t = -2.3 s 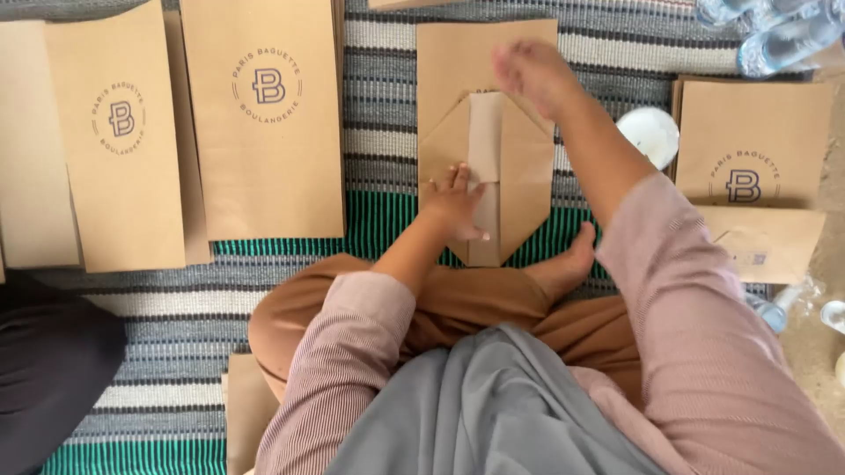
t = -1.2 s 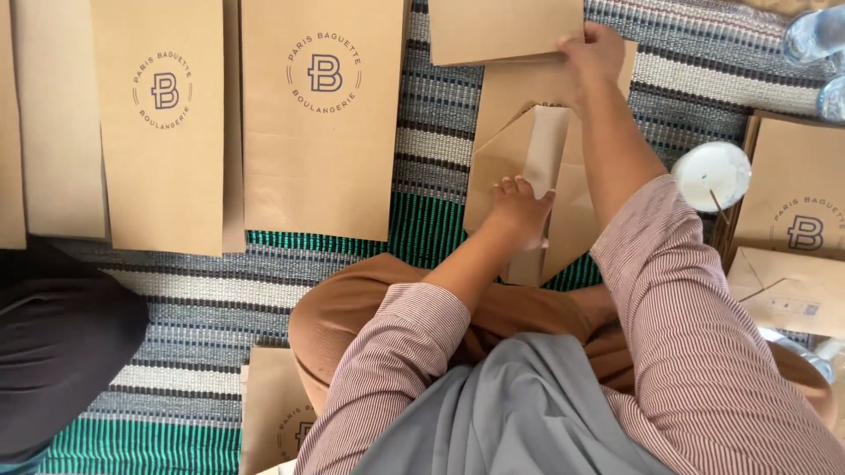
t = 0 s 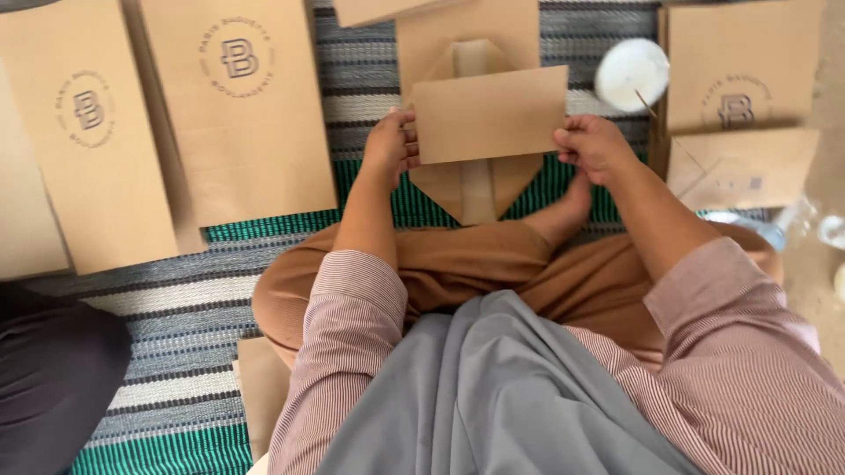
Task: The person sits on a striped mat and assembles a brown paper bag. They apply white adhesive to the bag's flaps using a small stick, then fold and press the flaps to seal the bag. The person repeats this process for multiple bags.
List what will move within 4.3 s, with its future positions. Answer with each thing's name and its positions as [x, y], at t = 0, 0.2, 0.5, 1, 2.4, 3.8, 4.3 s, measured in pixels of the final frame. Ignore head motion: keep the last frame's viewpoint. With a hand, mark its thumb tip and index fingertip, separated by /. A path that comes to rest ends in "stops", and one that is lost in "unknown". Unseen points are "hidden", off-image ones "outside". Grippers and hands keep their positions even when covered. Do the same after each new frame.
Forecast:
small glue stick: [646, 103] [646, 103] [646, 103] [642, 99] [656, 72] [440, 97] [471, 114]
left hand: [402, 112]/[417, 115] [425, 146]/[406, 130] [422, 146]/[405, 138] [423, 143]/[417, 140] [426, 156]/[425, 123] stops
right hand: [554, 131]/[560, 127] [549, 139]/[548, 127] [598, 140]/[616, 137] [628, 107]/[665, 88] [670, 75]/[666, 76] [441, 90]/[442, 84] [474, 108]/[479, 99]

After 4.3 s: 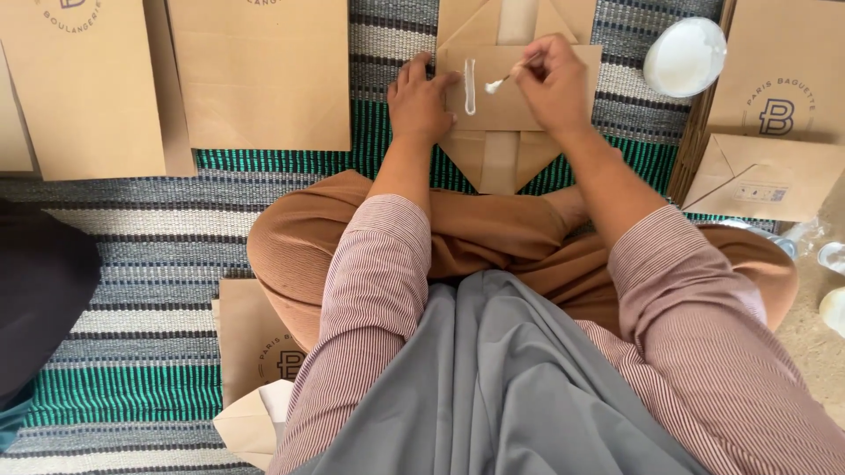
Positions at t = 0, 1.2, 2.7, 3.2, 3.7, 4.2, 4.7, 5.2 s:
small glue stick: [512, 74] [523, 52] [564, 75] [562, 84] [563, 122] [563, 96] [717, 40] [689, 64]
right hand: [516, 68]/[525, 58] [528, 45]/[531, 37] [575, 83]/[572, 88] [574, 90]/[571, 95] [571, 129]/[573, 140] [575, 107]/[569, 114] [725, 45]/[731, 44] [639, 33]/[634, 36]

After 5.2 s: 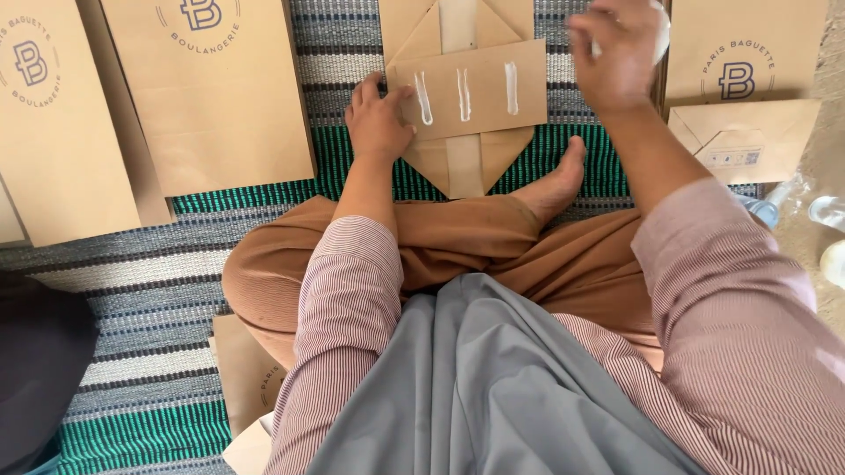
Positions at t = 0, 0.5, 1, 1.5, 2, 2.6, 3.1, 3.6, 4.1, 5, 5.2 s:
brown paper bag with folded bottom flaps: [459, 69] [459, 69] [459, 69] [459, 69] [470, 75] [473, 77] [469, 79] stops
rectangular brown cardboard insert: [469, 90] [468, 94] [468, 93] [525, 75] [535, 90] [474, 104] [472, 104] stops
small glue stick: [633, 44] [614, 66] stops
left hand: [410, 130]/[409, 91] [405, 128]/[409, 92] [411, 130]/[392, 78] [409, 117]/[389, 80] [434, 112]/[387, 72] [394, 114]/[376, 76] [398, 115]/[377, 76] [409, 114]/[384, 80] stops
right hand: [575, 23]/[570, 27] [474, 37]/[477, 42] [551, 16]/[558, 4] [604, 67]/[598, 56] [603, 82]/[597, 74] [544, 96]/[531, 88] [541, 97]/[529, 86] [540, 99]/[526, 89] [543, 96]/[523, 83] [537, 95]/[523, 85] [536, 96]/[520, 89]

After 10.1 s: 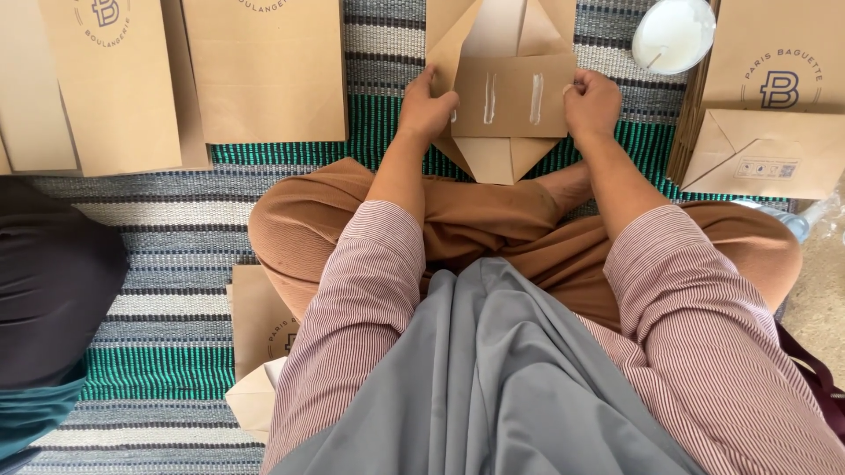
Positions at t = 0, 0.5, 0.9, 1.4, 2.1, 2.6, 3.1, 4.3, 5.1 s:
left hand: [450, 98]/[431, 66] [450, 98]/[431, 66] [460, 92]/[442, 74] [464, 98]/[442, 75] [463, 97]/[442, 73] [463, 97]/[441, 73] [462, 97]/[442, 74] [463, 97]/[442, 72] [463, 105]/[449, 64]

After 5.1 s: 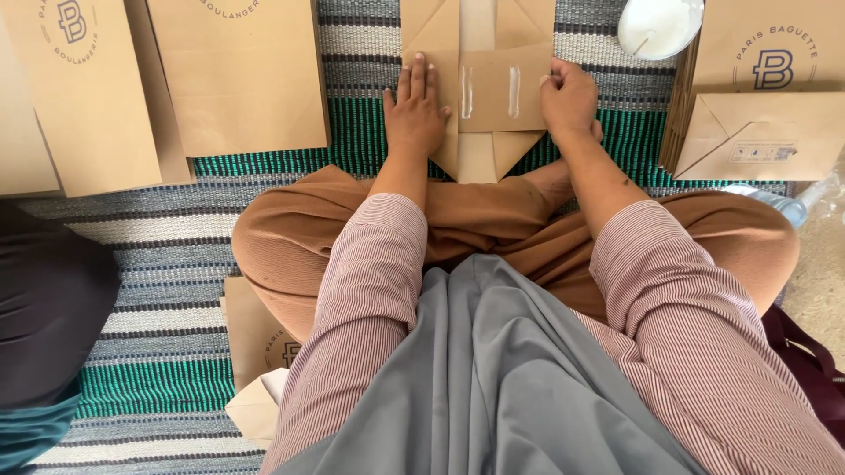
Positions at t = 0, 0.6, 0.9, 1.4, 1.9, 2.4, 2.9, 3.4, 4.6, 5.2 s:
left hand: [447, 106]/[430, 65] [454, 105]/[444, 61] [453, 106]/[444, 61] [459, 104]/[447, 60] [444, 103]/[480, 42] [443, 104]/[469, 43] [449, 104]/[480, 59] [455, 96]/[486, 62] [492, 86]/[463, 51] [501, 130]/[490, 74]
right hand: [550, 78]/[538, 61] [547, 82]/[540, 64] [548, 85]/[539, 66] [548, 81]/[538, 63] [495, 89]/[496, 84] [515, 99]/[514, 90] [567, 82]/[552, 87] [578, 81]/[561, 82] [565, 87]/[543, 87] [553, 95]/[542, 97]

